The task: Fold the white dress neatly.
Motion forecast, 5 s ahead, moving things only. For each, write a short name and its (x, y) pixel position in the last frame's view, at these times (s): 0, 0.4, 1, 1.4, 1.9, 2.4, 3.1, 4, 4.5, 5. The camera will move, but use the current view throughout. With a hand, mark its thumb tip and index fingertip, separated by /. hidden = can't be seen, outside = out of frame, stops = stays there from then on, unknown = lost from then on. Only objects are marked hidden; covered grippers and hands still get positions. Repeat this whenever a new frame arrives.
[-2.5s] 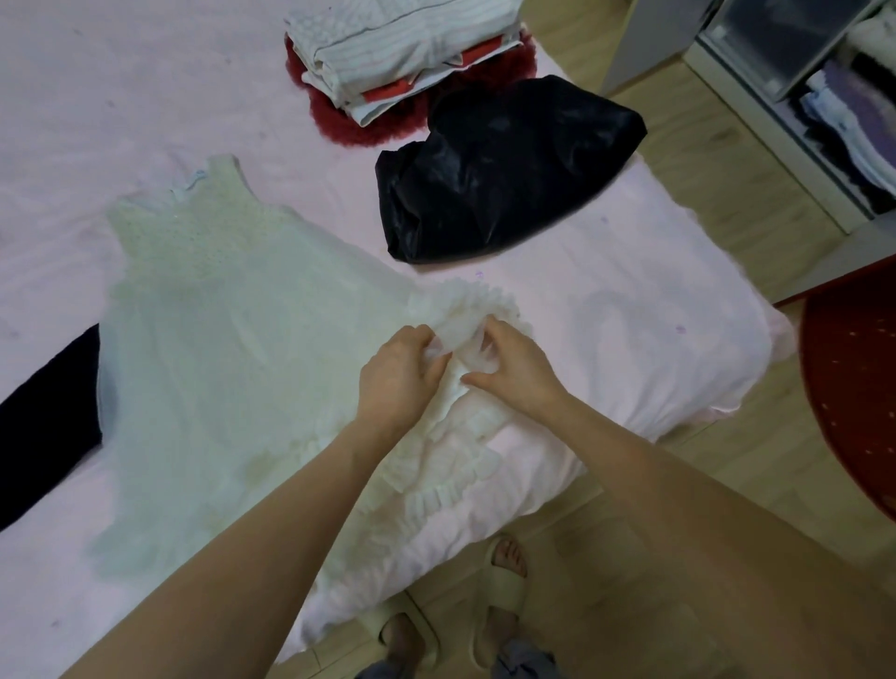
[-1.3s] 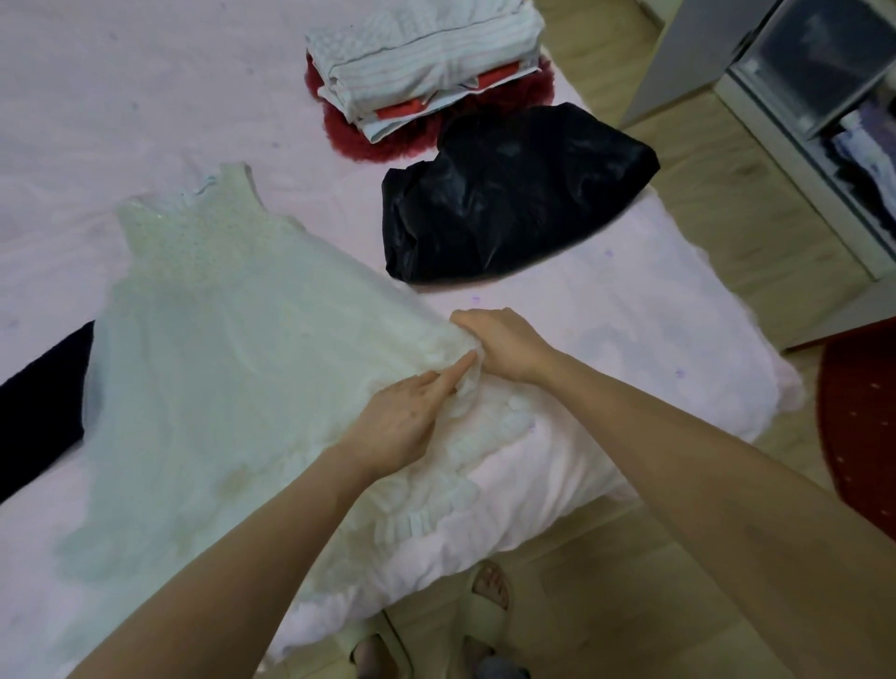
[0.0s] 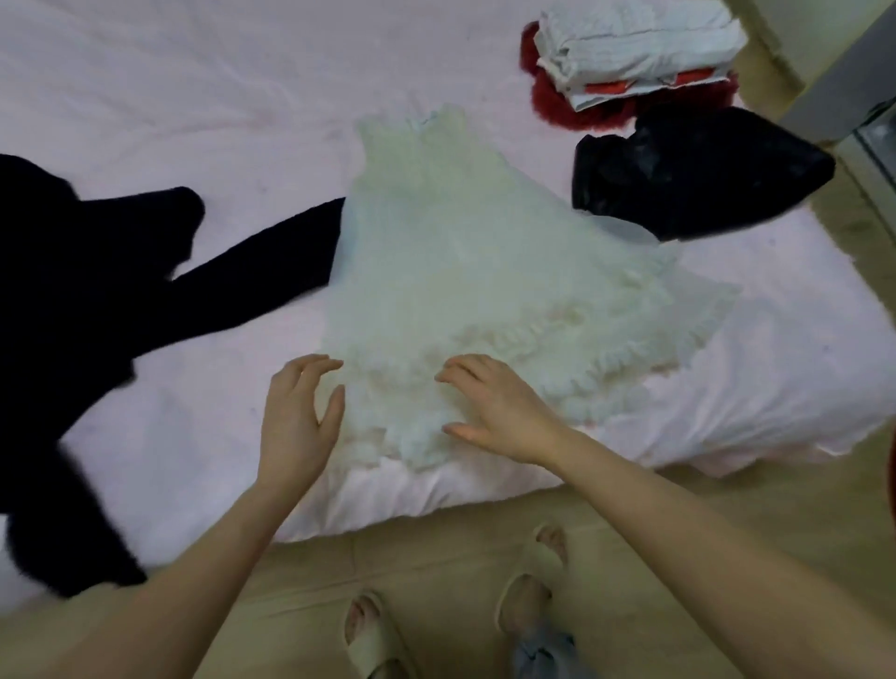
white tulle dress: (483, 287) (450, 295) (447, 291) (458, 283) (465, 282) (444, 286) (425, 294) (415, 302) (425, 303) (467, 285)
left hand: (339, 388)/(339, 368) (394, 450)/(370, 404) (293, 335)/(297, 352) (327, 338)/(318, 361) (418, 375)/(374, 357) (239, 374)/(266, 354) (259, 427)/(285, 384) (409, 360)/(428, 352) (652, 380)/(639, 314) (583, 259)/(582, 261)
right hand: (447, 427)/(442, 380) (391, 352)/(405, 365) (391, 401)/(377, 358) (437, 317)/(445, 319) (429, 329)/(432, 340) (362, 375)/(351, 358) (310, 421)/(326, 395) (496, 351)/(487, 347) (673, 341)/(667, 288) (657, 318)/(657, 284)

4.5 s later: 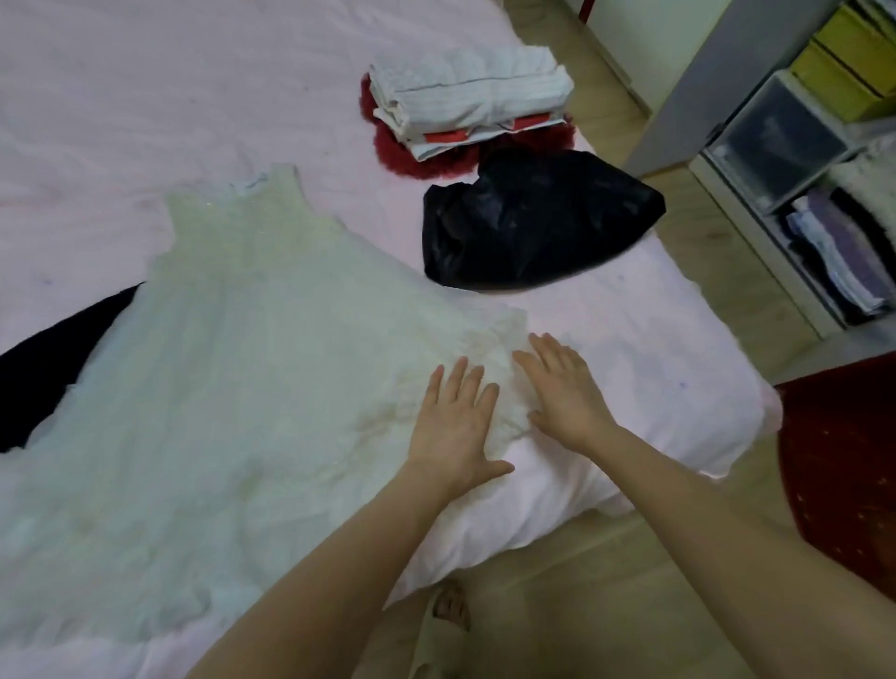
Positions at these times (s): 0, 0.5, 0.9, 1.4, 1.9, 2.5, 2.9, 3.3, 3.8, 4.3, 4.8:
white tulle dress: (252, 399) (275, 383) (276, 375) (275, 371) (272, 367) (283, 368) (287, 365) (288, 379) (291, 380) (288, 387) (290, 380)
left hand: (508, 456)/(490, 381) (424, 328)/(426, 329) (488, 368)/(473, 353) (470, 323)/(467, 309) (459, 336)/(492, 316) (480, 323)/(515, 302) (522, 363)/(509, 328) (523, 380)/(509, 373) (455, 431)/(469, 429) (462, 346)/(439, 308) (452, 342)/(425, 312)
right hand: (533, 402)/(519, 346) (510, 383)/(510, 341) (550, 335)/(551, 321) (552, 324)/(546, 315) (514, 373)/(511, 364) (563, 325)/(560, 323) (547, 337)/(506, 296) (608, 354)/(595, 351) (548, 353)/(532, 352) (496, 300)/(507, 289) (500, 323)/(509, 319)

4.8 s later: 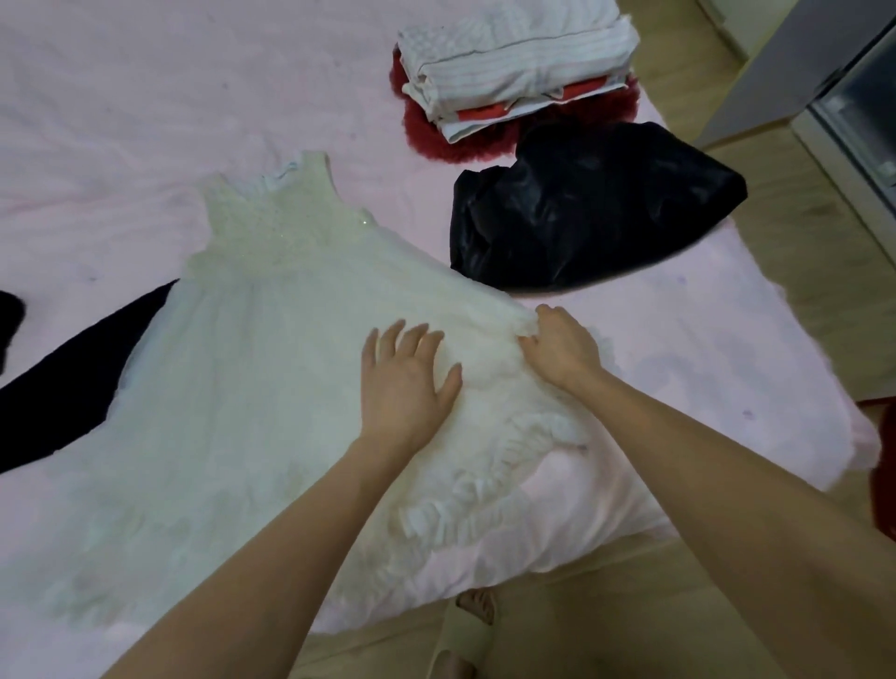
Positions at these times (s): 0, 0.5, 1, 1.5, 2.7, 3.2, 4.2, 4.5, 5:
white tulle dress: (301, 385) (310, 381) (317, 376) (317, 376) (327, 341) (341, 391) (339, 398) (317, 399) (347, 424)
left hand: (462, 360)/(436, 322) (444, 472)/(431, 396) (286, 400)/(288, 381) (263, 498)/(294, 486) (173, 169)/(213, 200) (252, 280)/(249, 268) (255, 356)/(271, 286) (210, 294)/(211, 291) (276, 319)/(272, 279)
right hand: (525, 331)/(537, 326) (462, 368)/(450, 319) (343, 365)/(347, 348) (364, 442)/(374, 433) (312, 187)/(309, 177) (343, 232)/(331, 250) (350, 308)/(317, 267) (336, 261)/(330, 253) (335, 366)/(341, 357)

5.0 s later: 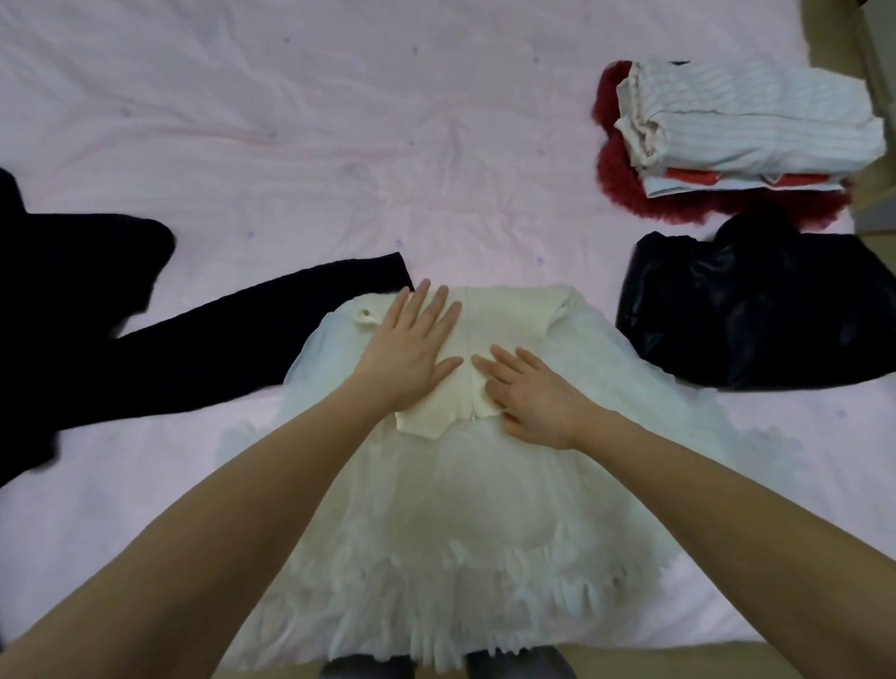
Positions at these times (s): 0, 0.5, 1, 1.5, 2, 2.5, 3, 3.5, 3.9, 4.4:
white tulle dress: (469, 455) (463, 444) (476, 481) (488, 507) (479, 498) (499, 530) (495, 524) (511, 510) (486, 466) (494, 447)
left hand: (461, 355)/(453, 303) (425, 345)/(411, 281) (395, 385)/(418, 341) (430, 642)/(442, 574) (466, 574)/(430, 501) (263, 505)/(212, 457) (283, 510)/(237, 460) (293, 494)/(245, 470) (291, 480)/(264, 453) (326, 504)/(299, 443)
right hand: (496, 412)/(494, 398) (498, 348)/(495, 290) (546, 392)/(528, 347) (580, 607)/(546, 558) (523, 545)/(534, 486) (370, 576)/(393, 480) (445, 634)/(401, 548) (437, 594)/(412, 552) (447, 366)/(421, 324) (408, 406)/(410, 390)

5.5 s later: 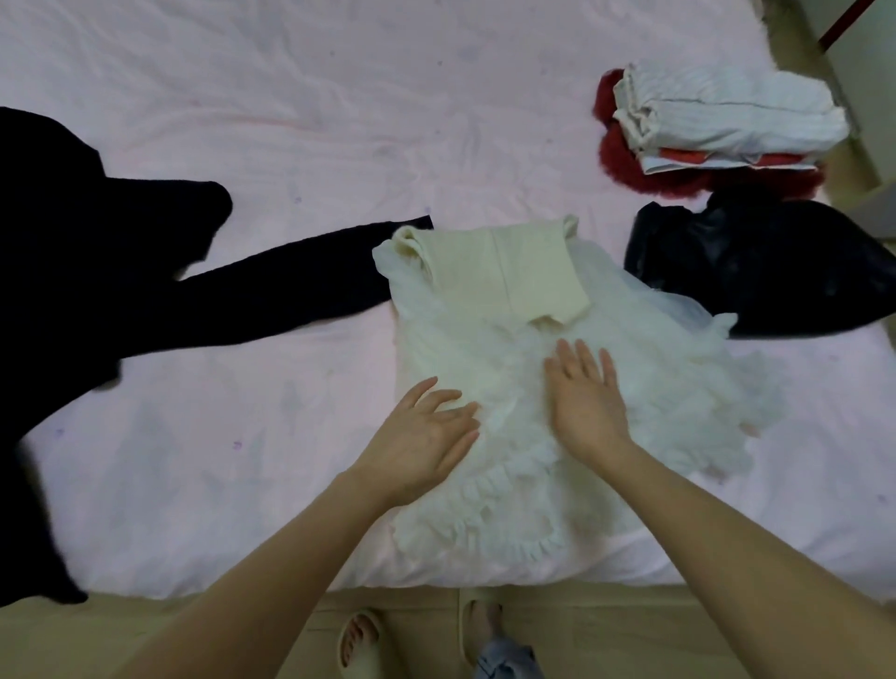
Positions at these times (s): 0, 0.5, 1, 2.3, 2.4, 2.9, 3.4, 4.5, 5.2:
white tulle dress: (532, 378) (550, 373) (578, 376) (538, 393) (542, 389) (540, 382) (531, 386) (527, 376) (558, 535)
left hand: (480, 435)/(480, 424) (535, 453)/(527, 364) (629, 404)/(644, 350) (551, 420)/(570, 390) (555, 421)/(574, 377) (530, 443)/(515, 380) (498, 394)/(517, 369) (481, 407)/(512, 375) (524, 540)/(500, 434)
right hand: (568, 387)/(550, 347) (575, 352)/(560, 343) (689, 343)/(717, 328) (531, 481)/(511, 430) (538, 464)/(515, 449) (595, 421)/(595, 423) (515, 448)/(506, 426) (529, 262)/(525, 249) (574, 529)/(554, 490)

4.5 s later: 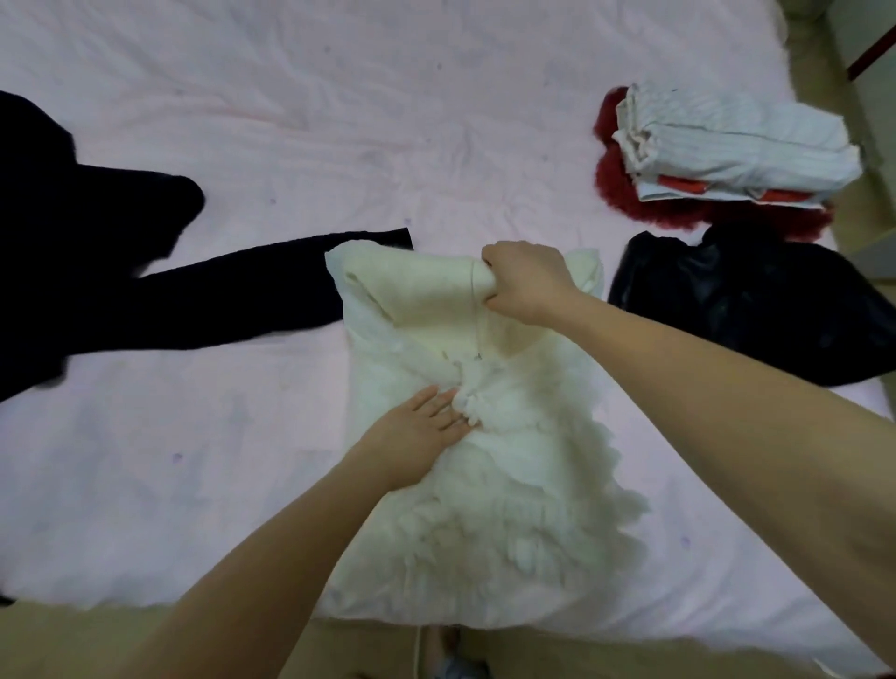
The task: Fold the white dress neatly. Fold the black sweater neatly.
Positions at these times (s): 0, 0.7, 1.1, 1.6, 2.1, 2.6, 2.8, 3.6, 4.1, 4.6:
white tulle dress: (476, 420) (468, 622) (481, 598) (471, 548) (487, 532) (865, 151) outside (827, 85) (819, 88) outside
left hand: (438, 439)/(475, 407) (445, 609)/(437, 485) (434, 547)/(416, 477) (398, 489)/(327, 455) (410, 437)/(393, 455) (694, 114)/(659, 163) (773, 28)/(723, 84) (763, 117)/(714, 69) (761, 103)/(724, 46) (585, 80)/(555, 87)
right hand: (500, 290)/(496, 276) (514, 590)/(497, 544) (508, 549)/(520, 484) (540, 470)/(618, 449) (557, 477)/(569, 465) (881, 129)/(851, 181) outside (790, 112)/(793, 85) (791, 99)/(801, 76) (681, 56)/(677, 79)

